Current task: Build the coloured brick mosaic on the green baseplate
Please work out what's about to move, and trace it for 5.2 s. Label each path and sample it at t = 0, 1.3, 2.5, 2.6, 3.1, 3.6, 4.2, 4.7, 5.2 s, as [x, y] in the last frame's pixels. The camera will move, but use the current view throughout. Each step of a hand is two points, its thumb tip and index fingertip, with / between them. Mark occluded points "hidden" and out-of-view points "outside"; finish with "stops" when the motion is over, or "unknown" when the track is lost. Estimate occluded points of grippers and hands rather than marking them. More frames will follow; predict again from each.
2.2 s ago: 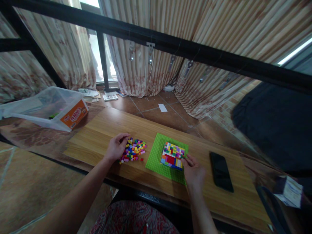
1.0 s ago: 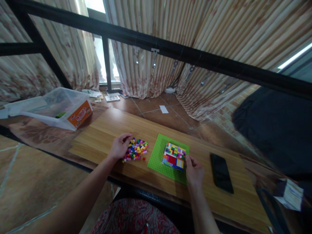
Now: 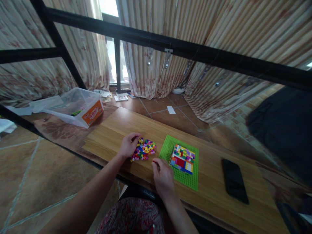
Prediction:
small red brick: [153, 161] [192, 162] hidden hidden hidden hidden hidden hidden hidden
right hand: [155, 162]/[151, 162] [193, 163]/[194, 163] [188, 167]/[186, 165] [178, 166]/[176, 163] [155, 158]/[150, 154] [151, 157]/[149, 158] [153, 155]/[150, 153] [154, 155]/[149, 155] [151, 155]/[148, 153]

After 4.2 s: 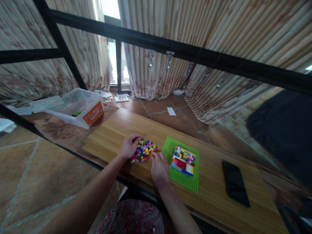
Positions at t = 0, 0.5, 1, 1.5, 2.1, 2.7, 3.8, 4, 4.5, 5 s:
right hand: [153, 157]/[150, 154] [154, 157]/[150, 156] [152, 157]/[149, 155] [154, 158]/[150, 152] [156, 158]/[152, 152] [156, 158]/[152, 153] [149, 154]/[147, 148] [148, 151]/[145, 150] [153, 151]/[149, 148] [152, 153]/[147, 155]

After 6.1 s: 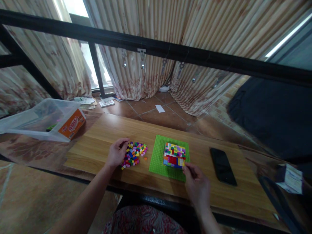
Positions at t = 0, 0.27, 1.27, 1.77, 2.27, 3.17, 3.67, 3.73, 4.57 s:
small orange brick: [146, 159] [146, 159] [146, 159] [146, 159] [146, 159] [146, 159] [144, 159] [143, 159] [187, 161]
small yellow brick: [184, 165] [187, 162] [182, 157] hidden hidden hidden hidden hidden hidden
right hand: [184, 167]/[183, 165] [189, 163]/[188, 163] [185, 159]/[181, 158] [189, 157]/[188, 154] [183, 154]/[183, 152] [166, 159]/[163, 158] [145, 159]/[142, 160] [145, 160]/[142, 162] [188, 162]/[188, 161]

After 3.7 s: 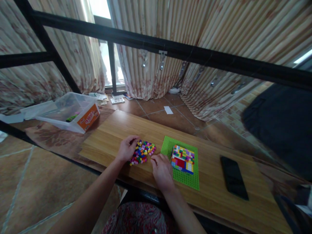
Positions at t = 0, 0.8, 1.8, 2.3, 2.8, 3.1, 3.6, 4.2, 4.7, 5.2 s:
small orange brick: [151, 157] [195, 165] [193, 163] hidden hidden hidden hidden hidden hidden hidden
small pink brick: hidden hidden hidden hidden hidden [151, 154] [149, 155] [160, 165] [192, 163] [190, 162]
right hand: [153, 159]/[150, 160] [196, 166]/[196, 165] [193, 164]/[194, 162] [200, 166]/[197, 166] [168, 163]/[163, 161] [153, 155]/[149, 155] [150, 157]/[149, 159] [161, 166]/[158, 168] [194, 165]/[193, 164] [192, 163]/[191, 164]

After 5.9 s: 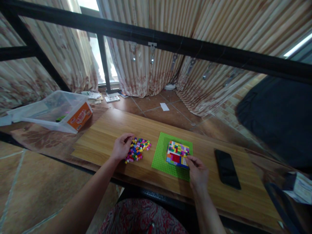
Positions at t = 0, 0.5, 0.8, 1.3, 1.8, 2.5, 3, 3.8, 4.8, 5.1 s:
small lilac brick: hidden hidden hidden hidden hidden hidden hidden [138, 143] [185, 161] [186, 162]
right hand: [186, 158]/[187, 157] [186, 158]/[187, 157] [186, 157]/[187, 157] [186, 158]/[187, 157] [192, 158]/[190, 158] [188, 156]/[187, 157] [188, 156]/[190, 156] [140, 145]/[136, 145] [186, 164]/[184, 162] [187, 163]/[187, 164]

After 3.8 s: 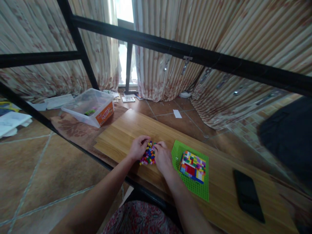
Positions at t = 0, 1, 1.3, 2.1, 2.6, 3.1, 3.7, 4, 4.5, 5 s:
small lilac brick: [154, 146] [201, 174] [203, 176] [204, 174] [206, 176] [202, 172] [201, 172] [201, 171] stops
right hand: [155, 148]/[151, 147] [203, 178]/[200, 175] [204, 177]/[202, 178] [207, 177]/[203, 176] [208, 177]/[206, 177] [205, 172]/[203, 173] [203, 171]/[202, 173] [203, 171]/[201, 173] [203, 170]/[203, 167] [204, 170]/[203, 168]

